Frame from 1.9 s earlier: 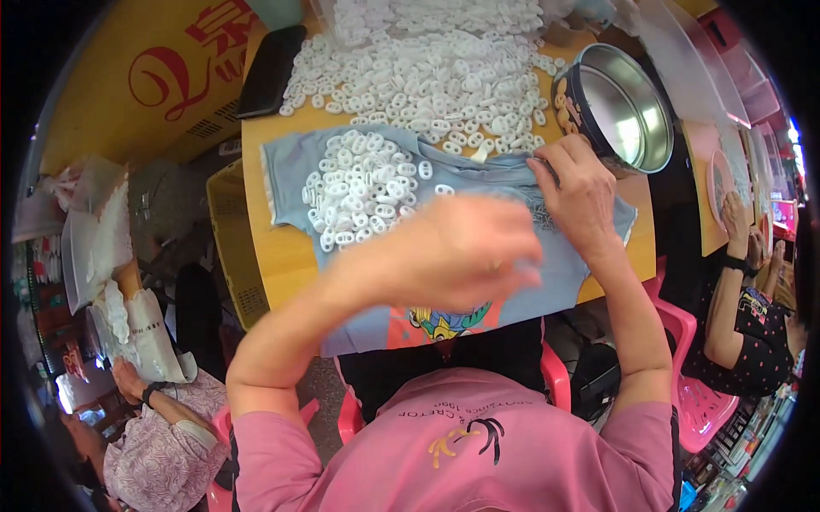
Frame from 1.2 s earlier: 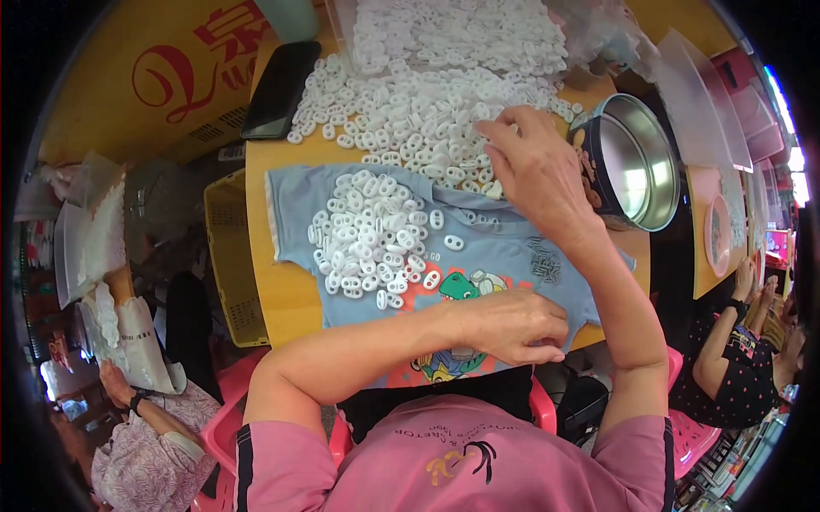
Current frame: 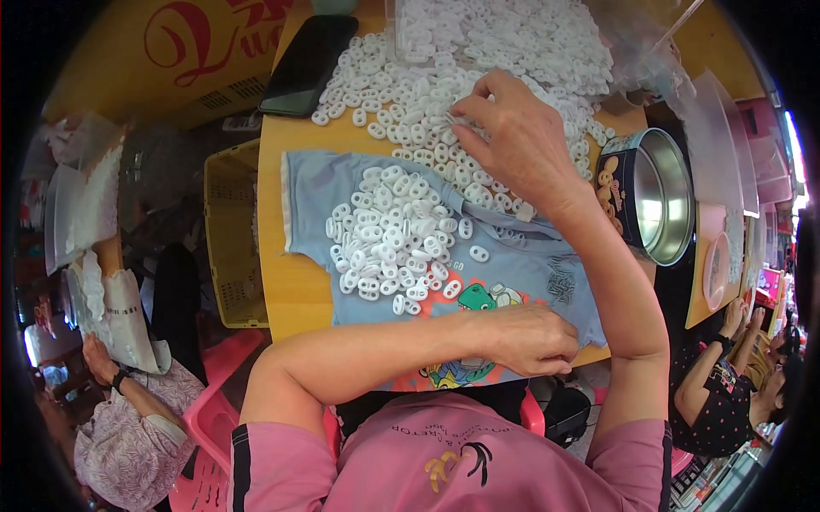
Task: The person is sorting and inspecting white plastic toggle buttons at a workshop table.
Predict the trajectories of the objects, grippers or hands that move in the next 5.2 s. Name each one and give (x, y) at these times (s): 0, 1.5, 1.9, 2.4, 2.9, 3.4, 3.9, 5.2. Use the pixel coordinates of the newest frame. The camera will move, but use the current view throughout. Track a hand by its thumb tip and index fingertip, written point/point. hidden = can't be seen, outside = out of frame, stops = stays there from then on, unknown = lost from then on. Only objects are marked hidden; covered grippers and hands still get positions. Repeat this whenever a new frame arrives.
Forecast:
right hand: (465, 126)/(467, 113) (545, 189)/(524, 163) (542, 196)/(518, 171) (546, 177)/(520, 151) (537, 190)/(512, 165) (574, 173)/(554, 139) (577, 214)/(557, 182) (563, 222)/(542, 185)

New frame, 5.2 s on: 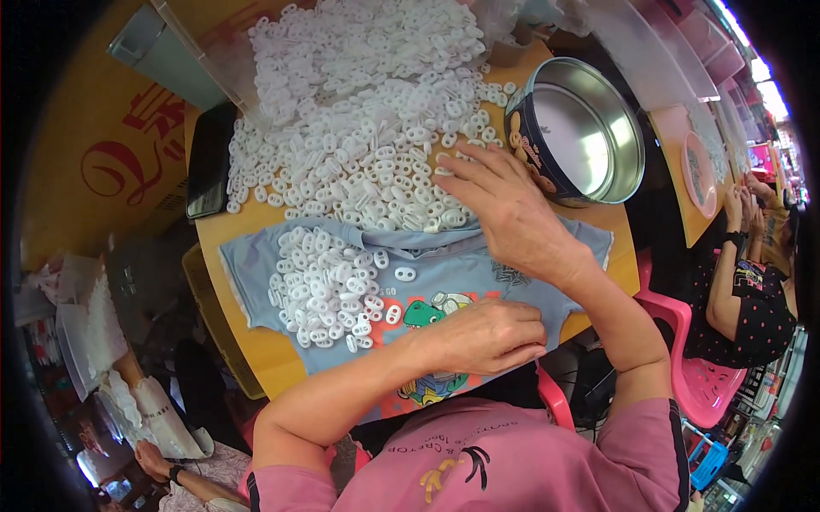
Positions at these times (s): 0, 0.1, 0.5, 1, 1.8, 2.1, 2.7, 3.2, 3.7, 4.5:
left hand: (539, 352)/(534, 343) (539, 352)/(534, 343) (540, 352)/(533, 344) (539, 352)/(534, 343) (542, 353)/(536, 343) (542, 353)/(537, 343) (425, 229)/(431, 210) (359, 176)/(363, 155) (378, 196)/(382, 172) (370, 228)/(370, 211)
right hand: (487, 206)/(446, 180) (490, 206)/(448, 179) (496, 178)/(458, 136) (464, 185)/(417, 155) (465, 195)/(418, 172) (429, 180)/(388, 159) (458, 194)/(417, 175) (450, 184)/(417, 162) (450, 175)/(423, 162) (411, 166)/(407, 155)

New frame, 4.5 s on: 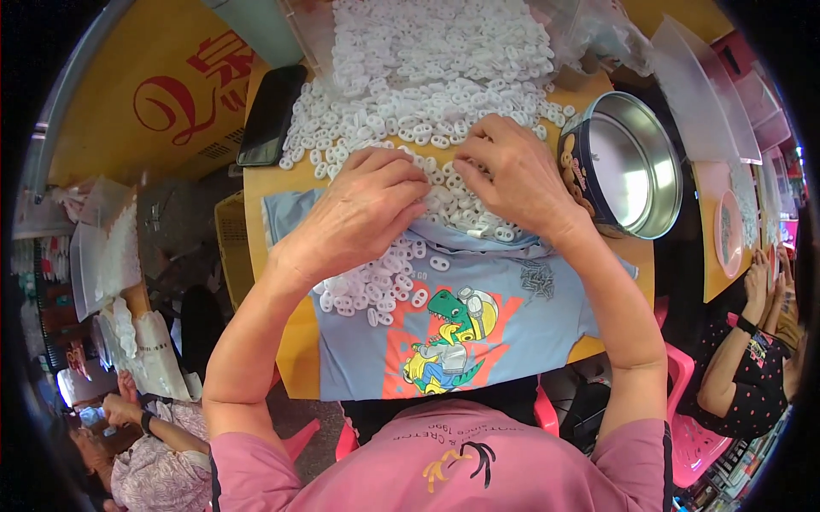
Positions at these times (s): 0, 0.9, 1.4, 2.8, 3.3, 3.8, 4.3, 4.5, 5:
left hand: (418, 209)/(422, 193) (431, 172)/(432, 162) (423, 154)/(421, 144) (174, 332)/(189, 350) (418, 133)/(415, 120) (452, 150)/(457, 137) (456, 174)/(467, 160) (506, 154)/(519, 131) (469, 196)/(484, 171)
right hand: (467, 162)/(466, 151) (484, 151)/(477, 138) (469, 143)/(468, 129) (452, 155)/(430, 143) (510, 127)/(496, 109) (508, 211)/(481, 197) (522, 219)/(495, 201) (532, 218)/(508, 197) (534, 178)/(525, 141)

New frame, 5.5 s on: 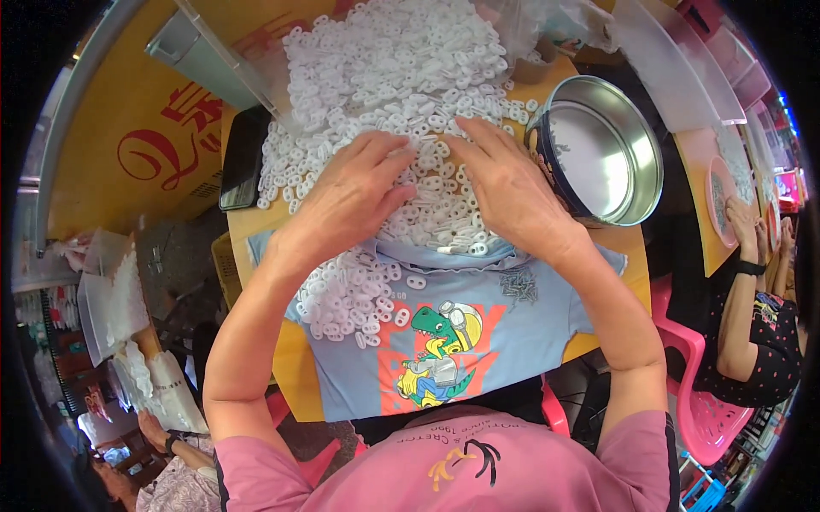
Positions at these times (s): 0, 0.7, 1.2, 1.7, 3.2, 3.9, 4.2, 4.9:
left hand: (407, 187)/(412, 160) (409, 177)/(415, 144) (376, 116)/(379, 100) (338, 42)/(340, 36) (369, 30)/(331, 24) (361, 32)/(323, 24) (369, 36)/(330, 24) (343, 20)/(334, 22)
right hand: (483, 169)/(460, 142) (466, 168)/(434, 142) (435, 85)/(419, 68) (404, 1)/outside (380, 12)/(384, 11) (363, 8)/(383, 15) (364, 14)/(386, 17) outside/(381, 6)

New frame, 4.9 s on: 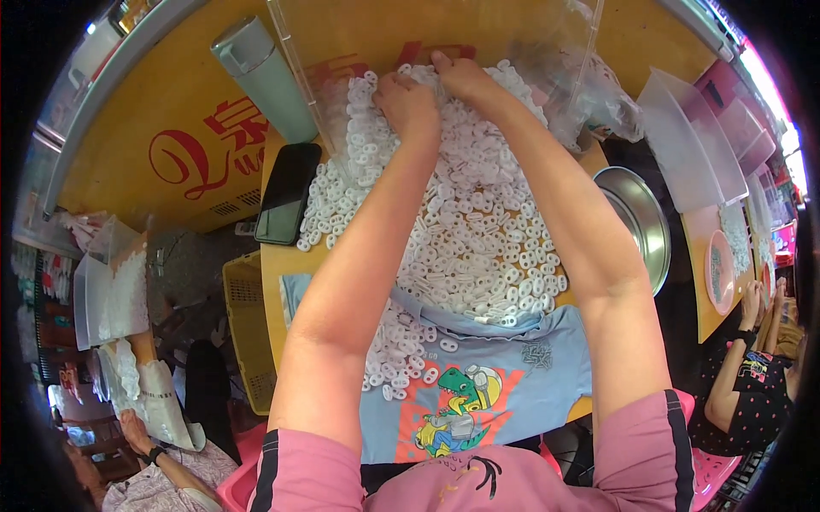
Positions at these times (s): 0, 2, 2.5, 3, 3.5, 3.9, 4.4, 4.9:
handful of white toggle buttons: hidden hidden (480, 329) (459, 362) (450, 360) (441, 369) (439, 378) (459, 371)
left hand: (404, 75)/(393, 74) (499, 156)/(501, 148) (478, 347)/(479, 331) (435, 350)/(459, 342) (413, 340)/(454, 326) (428, 347)/(464, 335) (407, 360)/(444, 339) (377, 377)/(392, 359)
right hand: (433, 54)/(437, 66) (517, 131)/(493, 115) (500, 339)/(485, 325) (496, 342)/(477, 331) (484, 335)/(473, 319) (459, 347)/(459, 328) (470, 357)/(461, 332) (508, 341)/(482, 316)

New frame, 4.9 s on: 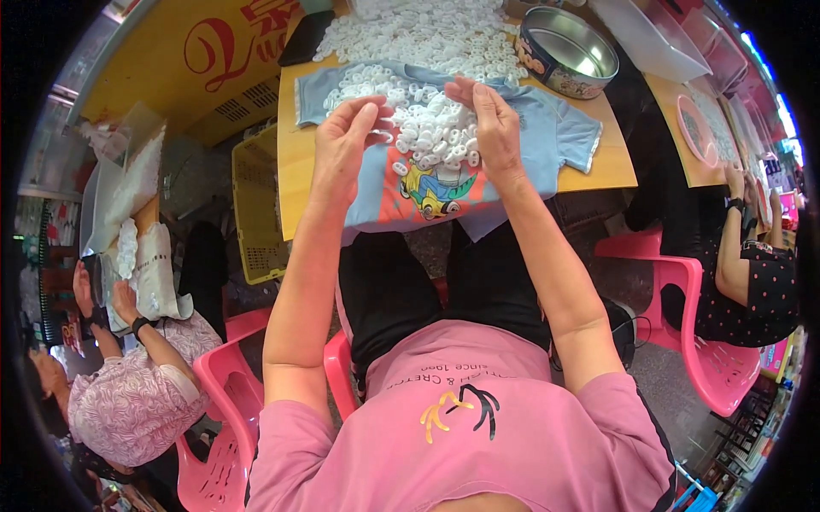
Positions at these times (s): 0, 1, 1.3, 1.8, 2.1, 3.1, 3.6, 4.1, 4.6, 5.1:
small white plastic toggle piece: hidden hidden (473, 161) (481, 172) (485, 167) hidden hidden (472, 158) (442, 159) (490, 188)
left hand: (369, 103)/(383, 99) (408, 141)/(421, 123) (403, 154)/(430, 138) (442, 176)/(449, 162) (451, 168)/(456, 157) (394, 176)/(393, 162) (374, 164)/(372, 155) (413, 170)/(409, 163) (434, 159)/(430, 160) (478, 203)/(488, 180)
right hand: (480, 85)/(458, 81) (545, 117)/(527, 115) (488, 171)/(482, 155) (495, 179)/(495, 168) (495, 173)/(495, 161) (441, 176)/(431, 162) (443, 154)/(436, 144) (485, 169)/(483, 157) (452, 163)/(448, 155) (498, 184)/(491, 193)

